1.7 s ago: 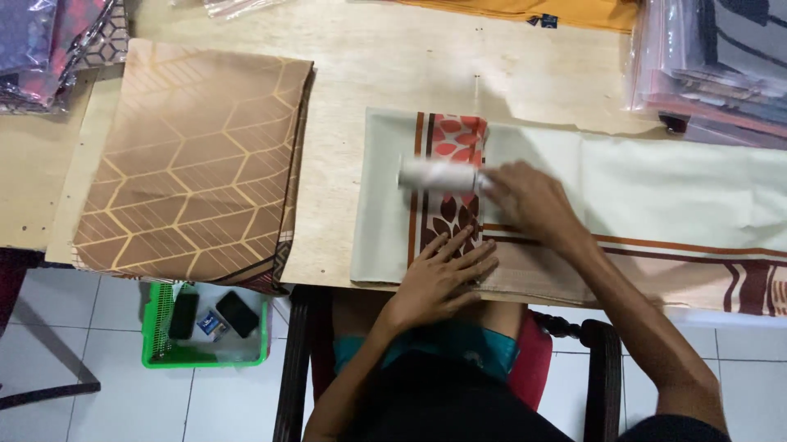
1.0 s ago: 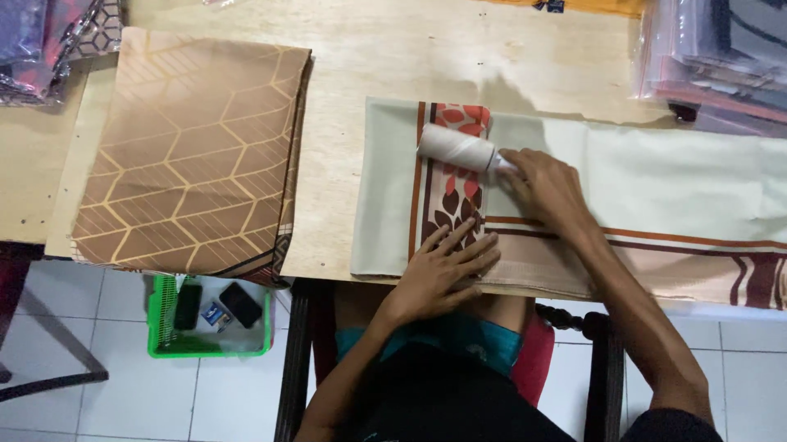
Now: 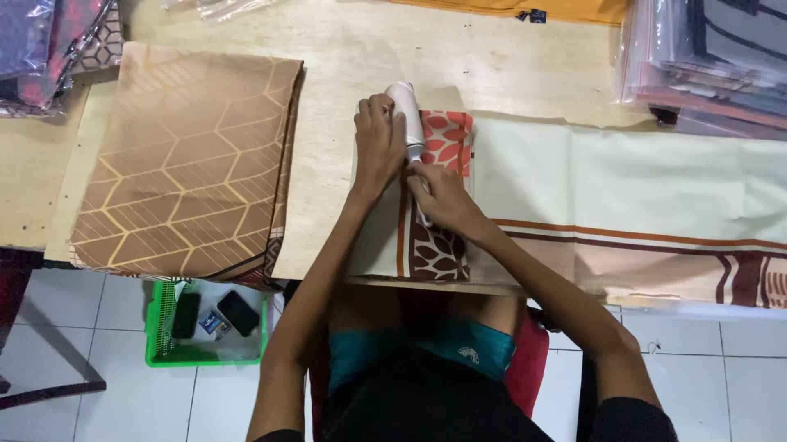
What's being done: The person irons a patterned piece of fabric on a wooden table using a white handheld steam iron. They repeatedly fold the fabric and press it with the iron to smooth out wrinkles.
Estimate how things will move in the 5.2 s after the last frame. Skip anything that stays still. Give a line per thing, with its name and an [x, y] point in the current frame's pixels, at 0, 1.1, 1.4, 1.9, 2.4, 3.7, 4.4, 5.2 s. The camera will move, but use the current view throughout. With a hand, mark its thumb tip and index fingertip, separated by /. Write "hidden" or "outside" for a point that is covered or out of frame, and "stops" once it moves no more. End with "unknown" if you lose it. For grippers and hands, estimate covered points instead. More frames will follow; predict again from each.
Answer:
white lint roller: [407, 124] [456, 135] [473, 97] [384, 149] [371, 141] [407, 236] [430, 258] [460, 227]
left hand: [402, 112]/[393, 103] [452, 296]/[474, 242] [453, 300]/[474, 243] [452, 319]/[474, 265] [402, 254]/[412, 221] [340, 161]/[362, 157] [413, 223]/[418, 190] [440, 164]/[457, 140]
right hand: [411, 179]/[403, 173] [490, 158]/[496, 152] [507, 127]/[509, 122] [425, 159]/[429, 148] [415, 157]/[413, 140] [407, 313]/[407, 301] [434, 315]/[424, 318] [496, 249]/[494, 231]

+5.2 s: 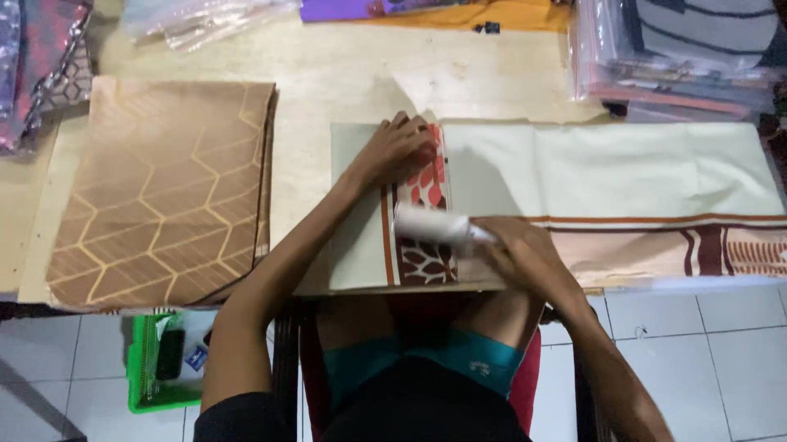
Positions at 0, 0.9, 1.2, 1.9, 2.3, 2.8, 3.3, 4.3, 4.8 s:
white lint roller: [440, 226] [435, 119] [444, 85] [457, 111] [507, 134] [542, 168] [483, 242] [497, 247] [497, 159]
left hand: [415, 169]/[429, 145] [450, 294]/[477, 258] [416, 197]/[421, 156] [406, 170]/[393, 125] [447, 291]/[458, 245] [456, 272]/[458, 270] [460, 262]/[461, 190] [460, 270]/[456, 184] [439, 163]/[434, 138]
right hand: [476, 243]/[473, 227] [466, 131]/[466, 122] [463, 128]/[466, 112] [461, 159]/[455, 142] [517, 192]/[530, 172] [538, 230]/[543, 216] [487, 293]/[489, 284] [495, 298]/[484, 293] [486, 212]/[500, 197]

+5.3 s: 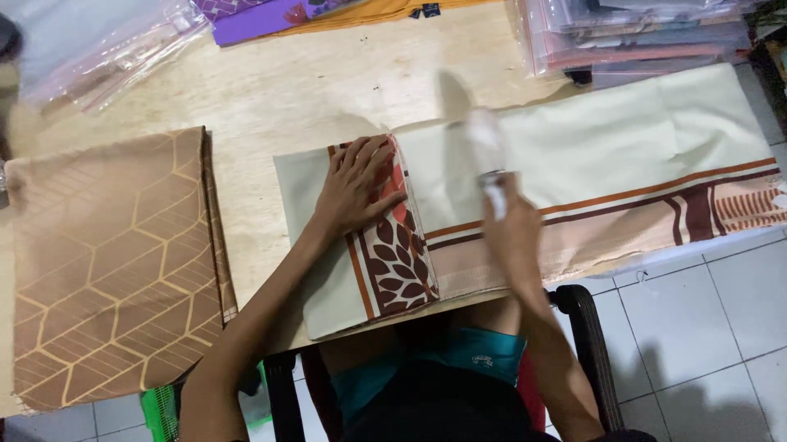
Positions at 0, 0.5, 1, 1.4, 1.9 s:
white lint roller: [488, 151] [477, 184] [443, 220] [439, 222] [448, 205]
left hand: [408, 198]/[390, 150] [385, 170]/[389, 129] [394, 138]/[399, 133] [395, 141]/[400, 133] [416, 196]/[404, 162]
right hand: [482, 201]/[492, 184] [471, 238]/[496, 214] [420, 281]/[449, 263] [428, 280]/[454, 259] [449, 260]/[466, 244]

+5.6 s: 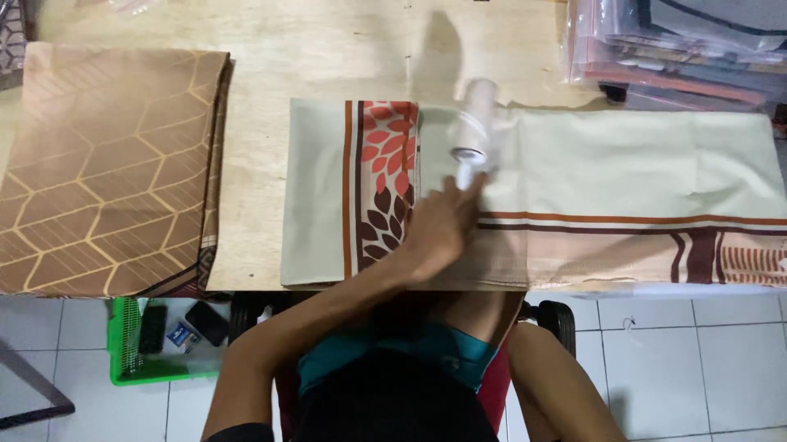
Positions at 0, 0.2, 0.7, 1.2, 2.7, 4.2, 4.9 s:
white lint roller: [473, 126] [460, 133] [535, 141] [498, 140] [524, 185] [497, 246] [555, 260]
left hand: [468, 222]/[479, 176] [462, 223]/[470, 180] [493, 229]/[516, 196] [413, 155]/[420, 118] [408, 154]/[413, 104] [419, 286]/[421, 201] [417, 280]/[418, 201]

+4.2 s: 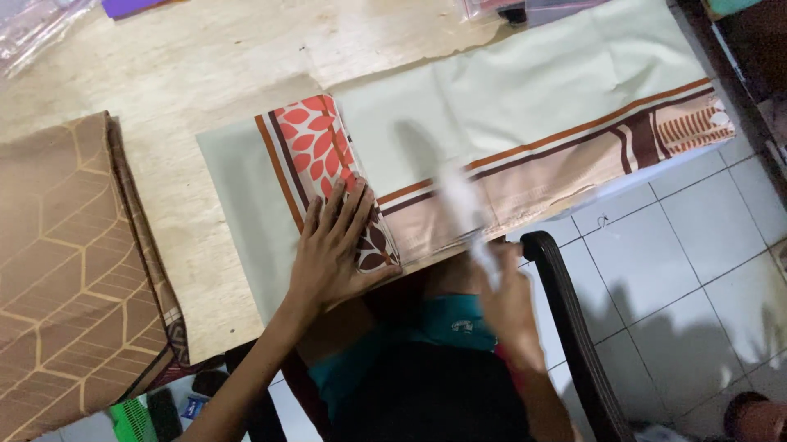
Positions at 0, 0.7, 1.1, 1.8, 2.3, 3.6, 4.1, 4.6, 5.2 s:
white lint roller: [462, 206] [520, 198] [526, 192] [525, 190] [434, 177] [363, 99] [217, 132] [206, 127] [236, 186]
left hand: [404, 275]/[373, 192] [399, 271]/[370, 194] [398, 270]/[369, 194] [404, 275]/[373, 193] [365, 217]/[345, 166] [383, 255]/[369, 197] [390, 320]/[387, 246] [332, 288]/[323, 235] [254, 130]/[255, 133]
right hand: [470, 263]/[485, 251] [509, 265]/[523, 259] [515, 254]/[529, 245] [525, 245]/[539, 235] [451, 243]/[461, 228] [400, 163]/[403, 133] [270, 132]/[262, 118] [275, 136]/[257, 117] [287, 187]/[282, 176]

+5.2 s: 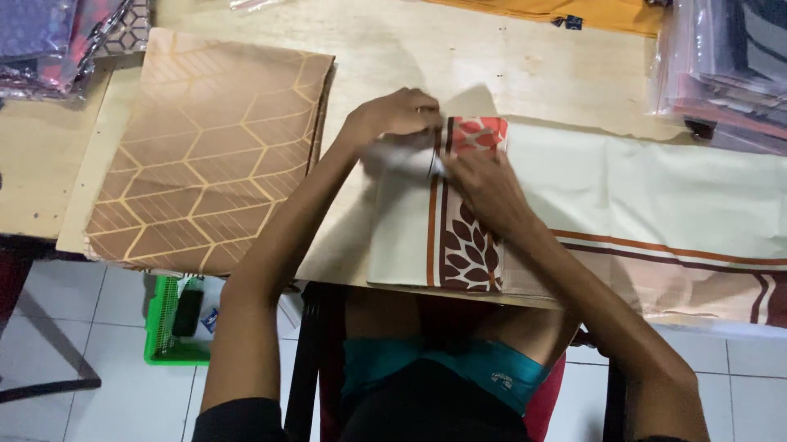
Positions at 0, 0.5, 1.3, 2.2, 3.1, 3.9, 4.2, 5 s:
white lint roller: [406, 158] [391, 289] [540, 268] [488, 127] [561, 127] [504, 99] [458, 153] [449, 39]
left hand: [445, 123]/[439, 126] [445, 126]/[445, 127] [439, 249]/[429, 207] [437, 146]/[421, 109] [458, 169]/[455, 123] [493, 321]/[526, 275] [494, 321]/[527, 275] [402, 234]/[363, 181]
right hand: [446, 179]/[444, 168] [448, 321]/[442, 296] [524, 314]/[514, 314] [490, 183]/[491, 166] [559, 193]/[581, 166] [544, 128]/[540, 109] [506, 164]/[501, 155] [486, 54]/[479, 39]

